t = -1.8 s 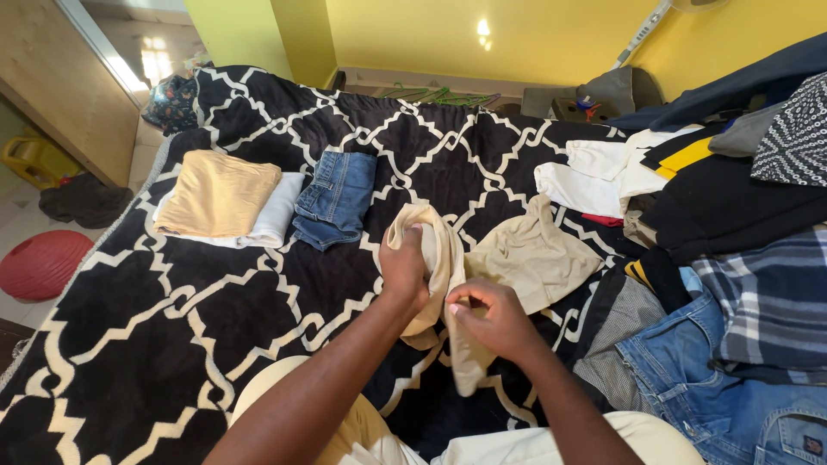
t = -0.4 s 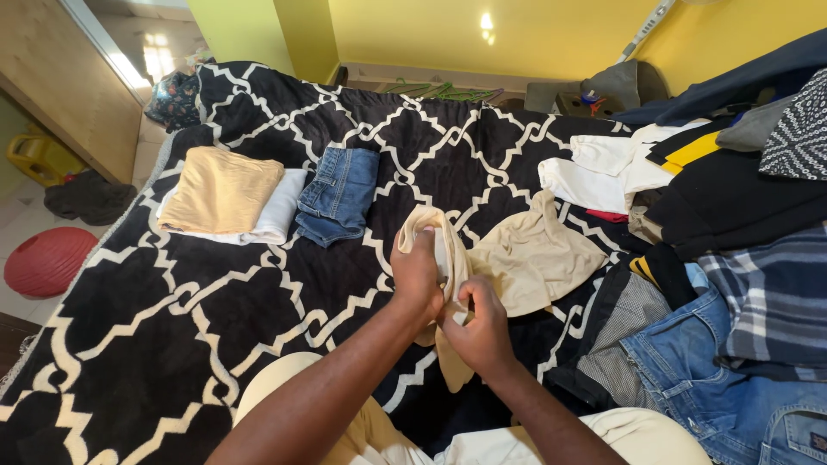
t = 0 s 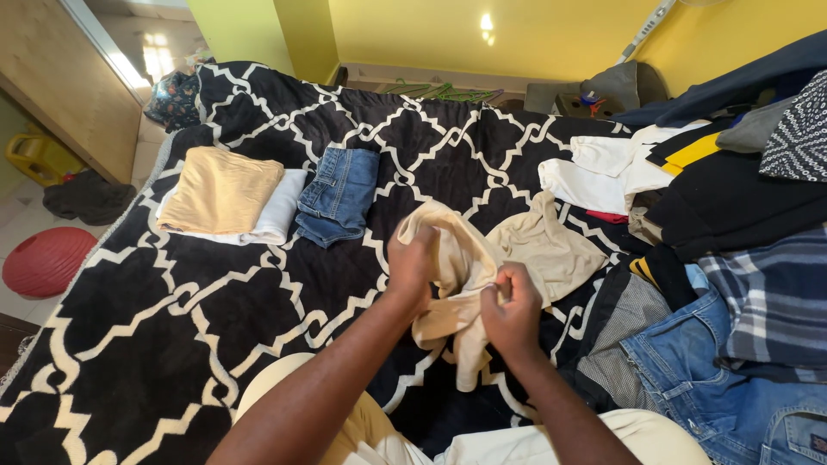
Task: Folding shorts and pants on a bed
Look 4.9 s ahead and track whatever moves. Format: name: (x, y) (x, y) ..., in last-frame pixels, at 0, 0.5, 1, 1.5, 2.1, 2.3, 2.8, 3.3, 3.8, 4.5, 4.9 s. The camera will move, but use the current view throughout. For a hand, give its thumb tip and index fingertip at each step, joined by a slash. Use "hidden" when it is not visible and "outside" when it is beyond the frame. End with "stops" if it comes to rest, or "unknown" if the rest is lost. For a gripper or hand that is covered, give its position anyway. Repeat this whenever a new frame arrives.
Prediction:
left hand: (436, 231)/(433, 219) (425, 229)/(433, 221) (408, 214)/(415, 205) (409, 213)/(414, 202) (409, 211)/(413, 200) (409, 210)/(414, 201) (412, 211)/(417, 202) (390, 205)/(392, 195) (390, 206)/(392, 196) (386, 195)/(386, 183) (381, 194)/(379, 184)
right hand: (492, 290)/(496, 286) (483, 280)/(491, 285) (494, 281)/(509, 276) (495, 274)/(497, 268) (510, 267)/(500, 271) (501, 274)/(486, 276) (488, 295)/(504, 270) (478, 300)/(494, 285) (465, 321)/(480, 316) (548, 252)/(547, 271) (530, 301)/(527, 287)

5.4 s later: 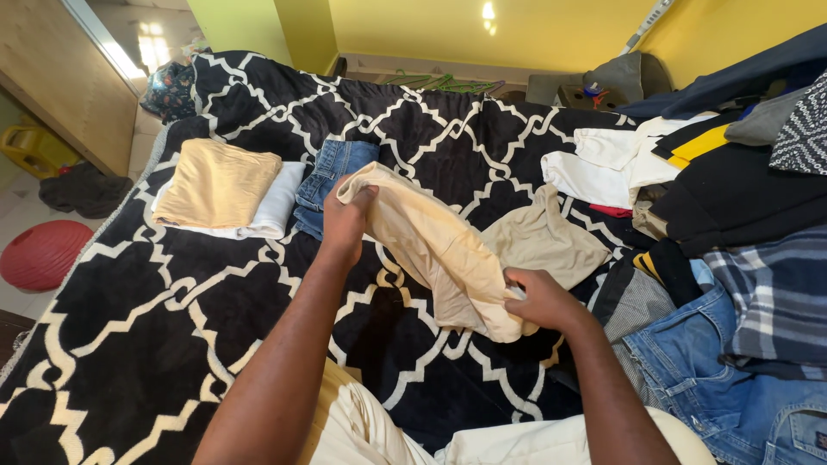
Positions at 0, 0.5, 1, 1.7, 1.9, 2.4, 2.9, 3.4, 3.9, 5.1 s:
beige pants: (463, 258) (458, 259) (456, 263) (457, 260) (455, 261) (470, 250) (479, 256) (499, 244) (647, 112) outside
left hand: (376, 188)/(375, 180) (356, 186)/(354, 177) (351, 184)/(349, 175) (352, 186)/(347, 177) (354, 186)/(350, 177) (370, 187)/(364, 177) (394, 193)/(390, 192) (388, 181)/(387, 178) outside outside
right hand: (498, 305)/(508, 298) (500, 295)/(519, 305) (506, 314)/(505, 311) (516, 299)/(514, 298) (526, 284)/(526, 295) (559, 263)/(571, 262) (567, 261)/(567, 255) (611, 234)/(622, 230) outside outside

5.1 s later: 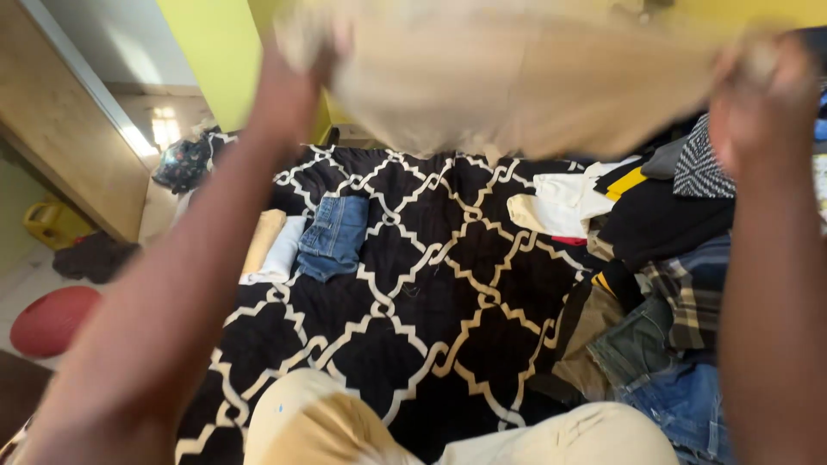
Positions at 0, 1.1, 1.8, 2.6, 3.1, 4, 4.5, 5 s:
beige pants: (510, 84) (439, 276) (436, 291) stops
left hand: (347, 77)/(337, 101) (412, 313)/(421, 332) (433, 353)/(440, 349) (427, 355)/(411, 352) (440, 329)/(425, 309) (416, 345)/(429, 298) (392, 365)/(401, 335) (382, 350)/(372, 348)
right hand: (720, 82)/(740, 83) (426, 363)/(414, 369) (474, 314)/(474, 298) (488, 299)/(477, 287) (479, 311)/(468, 299) (469, 313)/(466, 306) (462, 313)/(464, 305) (439, 383)/(433, 356)

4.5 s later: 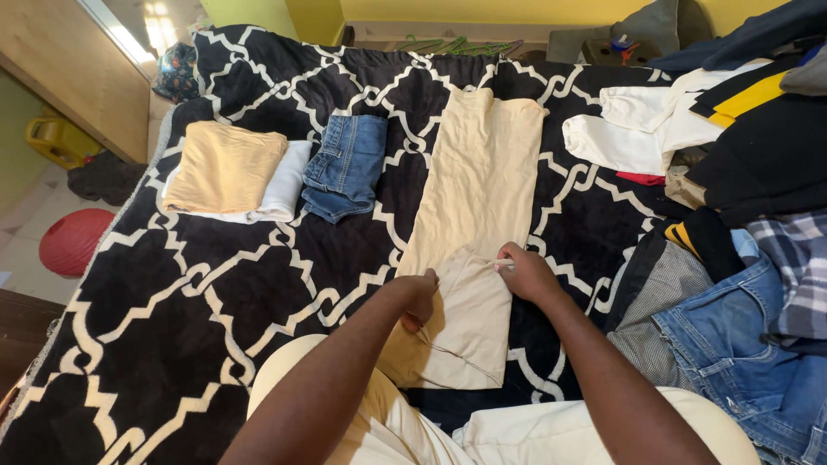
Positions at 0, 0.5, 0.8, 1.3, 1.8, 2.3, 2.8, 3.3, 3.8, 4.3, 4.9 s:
beige pants: (472, 239) (472, 240) (469, 240) (472, 234) (471, 255) (480, 229) (482, 217) stops
left hand: (413, 327)/(424, 290) (402, 312)/(390, 305) (410, 332)/(390, 319) (409, 343)/(400, 329) (390, 372)/(396, 325) (412, 239)/(426, 256) (438, 249)/(426, 237) (453, 240)/(443, 237) (451, 242)/(454, 225) (420, 234)/(422, 223) (421, 232)/(415, 225)
right hand: (499, 270)/(501, 259) (467, 353)/(462, 320) (470, 403)/(454, 326) (475, 352)/(455, 332) (512, 381)/(480, 365) (524, 291)/(508, 281) (530, 260)/(554, 238) (521, 251)/(540, 241) (528, 243)/(523, 234) (519, 240)/(531, 231) (519, 250)/(543, 233)

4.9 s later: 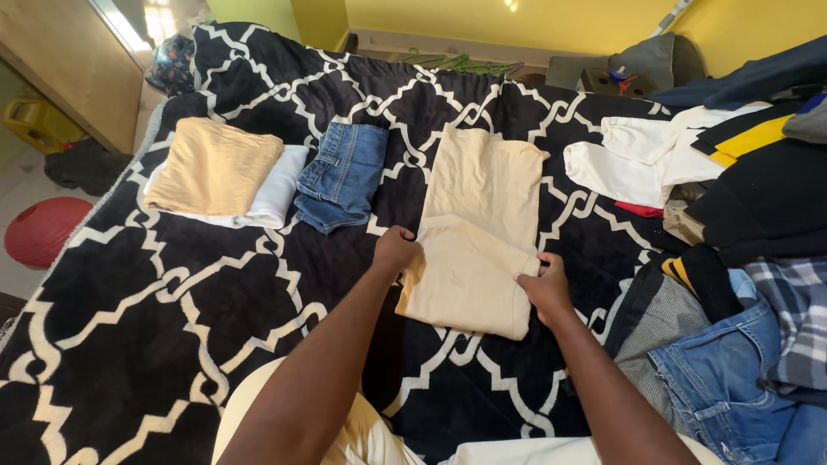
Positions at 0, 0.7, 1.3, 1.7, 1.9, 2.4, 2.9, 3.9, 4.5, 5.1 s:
beige pants: (478, 232) (482, 232) (480, 228) (482, 221) (478, 232) (457, 288) (457, 288) (461, 284) (455, 283) (464, 289)
left hand: (416, 247)/(410, 240) (431, 257)/(406, 248) (450, 273)/(409, 236) (416, 274)/(424, 250) (406, 294)/(415, 283) (390, 286)/(388, 282) (412, 276)/(404, 274) (407, 267)/(406, 267) (421, 283)/(423, 241) (431, 279)/(425, 262)
right hand: (517, 274)/(541, 257) (472, 293)/(498, 268) (496, 331)/(478, 278) (513, 309)/(492, 287) (508, 324)/(487, 307) (475, 360)/(454, 347) (549, 229)/(561, 223) (536, 219)/(545, 223) (492, 189)/(499, 188) (535, 217)/(545, 216)

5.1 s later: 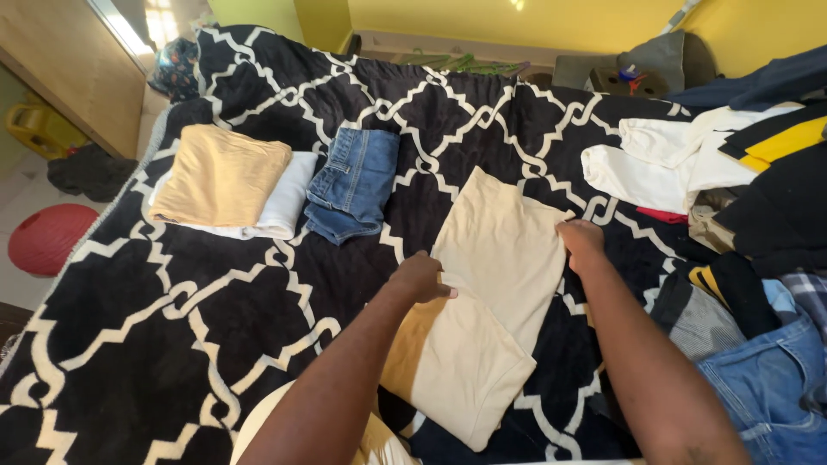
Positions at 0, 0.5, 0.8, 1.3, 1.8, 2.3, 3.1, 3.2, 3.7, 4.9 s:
beige pants: (481, 300) (477, 293) (479, 295) (482, 302) (486, 297) (506, 304) (506, 274) (507, 277) (500, 281) (511, 294)
left hand: (448, 291)/(441, 272) (441, 276)/(429, 266) (443, 306)/(413, 269) (420, 341)/(417, 334) (417, 303)/(422, 272) (409, 311)/(424, 295) (462, 270)/(458, 268) (464, 271)/(460, 268) (446, 279)/(426, 275) (468, 274)/(478, 284)
right hand: (554, 223)/(564, 222) (567, 217)/(586, 215) (582, 259)/(583, 270) (452, 433)/(444, 374) (495, 407)/(459, 387) (559, 343)/(522, 318) (542, 288)/(578, 285) (545, 292)/(579, 288) (537, 305)/(576, 287) (551, 305)/(543, 297)

